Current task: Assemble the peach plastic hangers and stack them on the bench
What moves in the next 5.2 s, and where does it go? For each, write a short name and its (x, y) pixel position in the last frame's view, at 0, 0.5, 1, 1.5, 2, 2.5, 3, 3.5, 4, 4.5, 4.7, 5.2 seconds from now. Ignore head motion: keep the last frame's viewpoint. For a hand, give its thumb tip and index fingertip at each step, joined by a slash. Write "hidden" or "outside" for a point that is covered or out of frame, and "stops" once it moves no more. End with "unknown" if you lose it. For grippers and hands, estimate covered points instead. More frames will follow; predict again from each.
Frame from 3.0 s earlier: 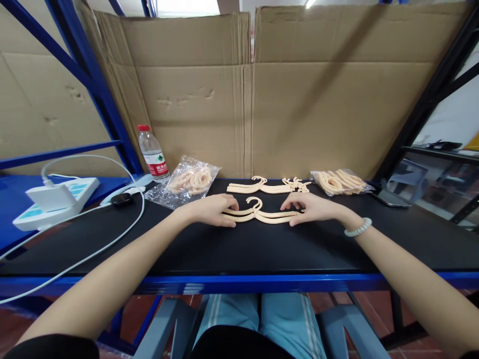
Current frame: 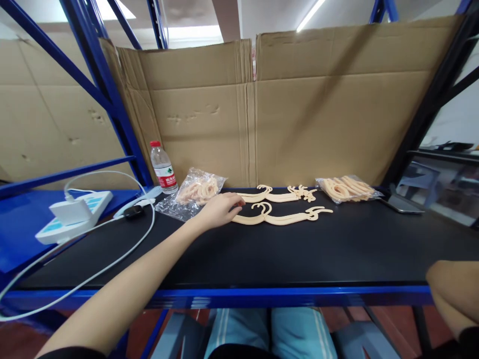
peach plastic hanger: (266, 197) (266, 197) (267, 197) (266, 196) (267, 196) (265, 187) (261, 185) (261, 190) (260, 187) (253, 187) (254, 189) (257, 194)
peach hanger arm piece: (304, 193) (304, 193) (304, 193) (306, 192) (304, 192) (310, 182) (301, 203) (295, 201) (310, 194) (318, 189) (316, 189) (312, 188)
left hand: (240, 208)/(244, 208) (236, 204)/(240, 199) (238, 202)/(243, 200) (238, 201)/(242, 200) (240, 203)/(242, 204) (239, 197)/(242, 196) (237, 203)/(238, 202) (234, 207)/(240, 203) (234, 206)/(239, 205) (230, 208)/(234, 206) stops

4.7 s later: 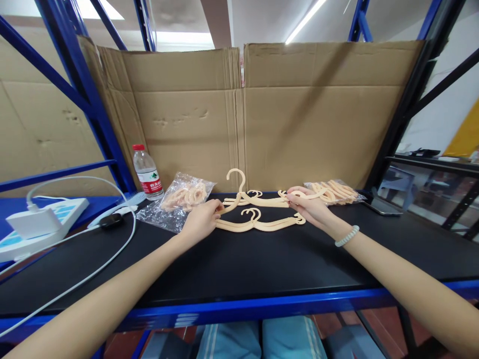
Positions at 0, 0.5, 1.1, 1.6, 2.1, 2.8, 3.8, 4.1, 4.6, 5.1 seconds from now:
peach plastic hanger: (242, 194) (244, 200) (248, 204) (248, 204) (248, 203) (244, 194) (254, 220) stops
peach hanger arm piece: (302, 194) (299, 194) (296, 196) (296, 196) (297, 194) (300, 191) (310, 224) stops
left hand: (216, 216)/(222, 213) (216, 218)/(222, 215) (218, 219)/(224, 217) (218, 219)/(223, 217) (219, 219)/(225, 217) (219, 216)/(224, 216) (221, 232)/(221, 235) (224, 228)/(223, 228) (223, 217)/(225, 216) (236, 207)/(238, 203)
right hand: (288, 197)/(289, 193) (289, 200)/(290, 199) (286, 205)/(290, 204) (286, 204)/(290, 204) (285, 203)/(290, 203) (291, 195)/(289, 189) (306, 224)/(304, 222) (302, 218)/(303, 218) (303, 198)/(300, 199) (287, 199)/(283, 200)

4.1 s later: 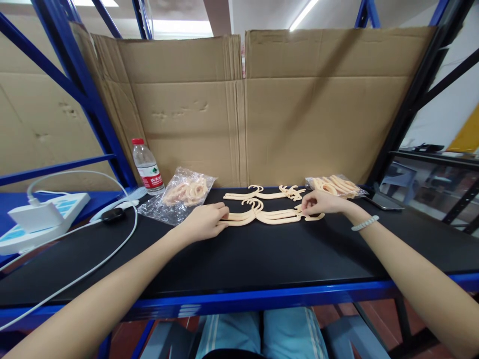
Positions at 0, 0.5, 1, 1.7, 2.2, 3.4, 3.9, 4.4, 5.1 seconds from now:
peach plastic hanger: (257, 194) (257, 194) (256, 194) (252, 179) (250, 192) (254, 202) (254, 200) (249, 190) (255, 211)
peach hanger arm piece: (293, 192) (293, 192) (290, 191) (297, 169) (294, 177) (301, 196) (304, 191) (310, 188) (307, 208)
left hand: (225, 222)/(224, 222) (224, 211)/(226, 210) (237, 202)/(238, 197) (236, 187)/(235, 190) (232, 208)/(238, 204) (234, 212)/(240, 213) (234, 212)/(240, 213) (235, 209)/(239, 205) (231, 228)/(231, 231)
right hand: (303, 212)/(304, 213) (304, 192)/(301, 193) (288, 193)/(284, 195) (303, 168)/(300, 169) (297, 194)/(298, 191) (295, 208)/(299, 208) (290, 207)/(297, 204) (296, 194)/(294, 192) (312, 221)/(313, 218)

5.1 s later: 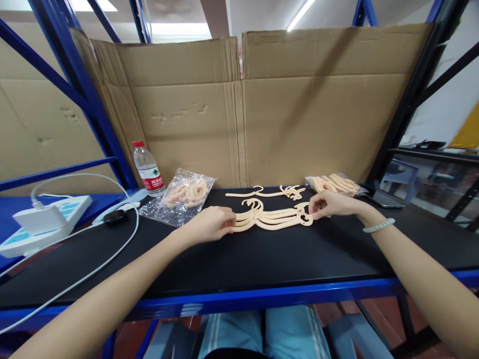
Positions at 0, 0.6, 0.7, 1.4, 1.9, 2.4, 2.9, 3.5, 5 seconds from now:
peach plastic hanger: (256, 222) (255, 219) (255, 219) (255, 220) (255, 223) (256, 236) stops
peach plastic hanger: (256, 219) (255, 216) (255, 216) (255, 217) (257, 215) (258, 215) (258, 214) (257, 217) (242, 199)
left hand: (231, 228)/(231, 231) (230, 221)/(232, 221) (230, 220)/(233, 221) (232, 222)/(235, 223) (243, 223)/(243, 223) (295, 215)/(290, 215) (296, 215)/(295, 216) (299, 214)/(294, 212) (279, 210)/(282, 211)
right hand: (312, 219)/(313, 217) (307, 215)/(308, 214) (307, 216)/(307, 214) (307, 214)/(311, 215) (302, 207)/(306, 210) (300, 212)/(304, 212) (302, 210)/(296, 207) (302, 205)/(299, 208) (297, 193)/(291, 188)

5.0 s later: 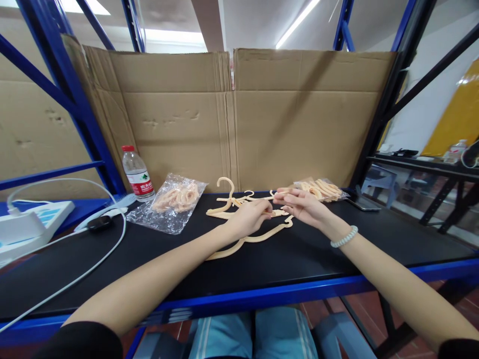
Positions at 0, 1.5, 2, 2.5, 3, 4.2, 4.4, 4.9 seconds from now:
peach plastic hanger: (245, 239) (245, 239) (245, 239) (245, 239) (245, 239) (246, 236) (246, 224) (245, 225)
peach plastic hanger: (232, 204) (230, 209) (238, 213) (246, 217) (245, 215) (245, 218) stops
left hand: (267, 214)/(270, 216) (267, 214)/(269, 217) (266, 217)/(273, 216) (226, 223)/(226, 224) (224, 220)/(223, 220) (224, 242)/(220, 242) (223, 225)/(221, 227) (220, 225)/(223, 222)
right hand: (283, 199)/(278, 194) (274, 210)/(276, 210) (284, 201)/(287, 195) (288, 206)/(291, 204) (287, 206)/(290, 206) (291, 230)/(289, 230) (288, 225)/(288, 225) (288, 206)/(288, 208)

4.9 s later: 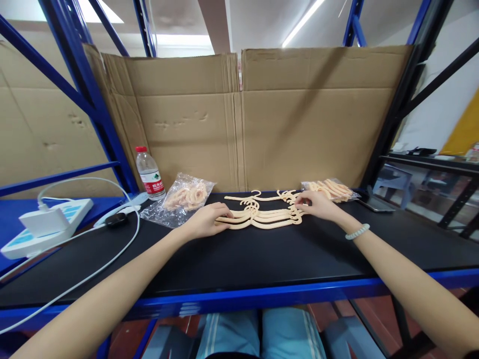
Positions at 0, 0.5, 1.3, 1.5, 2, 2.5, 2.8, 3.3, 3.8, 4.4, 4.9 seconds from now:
peach plastic hanger: (255, 197) (255, 197) (250, 182) (251, 193) (249, 202) (249, 210) (249, 210) (246, 203) (237, 196) (252, 211) (252, 211)
peach hanger arm piece: (288, 195) (286, 193) (286, 178) (292, 181) (294, 187) (296, 198) (293, 200) (296, 196) (302, 191) (302, 207) (300, 205)
left hand: (228, 223)/(232, 220) (241, 200)/(242, 195) (237, 190)/(237, 188) (233, 204)/(234, 202) (235, 217)/(238, 215) (236, 220)/(239, 218) (236, 220)/(239, 218) (234, 221)/(239, 217) (230, 214)/(233, 212) (230, 233)/(232, 234) (240, 231)/(244, 216)
right hand: (296, 205)/(296, 207) (285, 196)/(282, 196) (293, 170)/(289, 170) (297, 181)/(295, 182) (289, 204)/(290, 202) (290, 210)/(291, 210) (288, 212)/(290, 212) (285, 213)/(290, 211) (297, 196)/(294, 193) (310, 221)/(310, 222) (283, 220)/(279, 206)

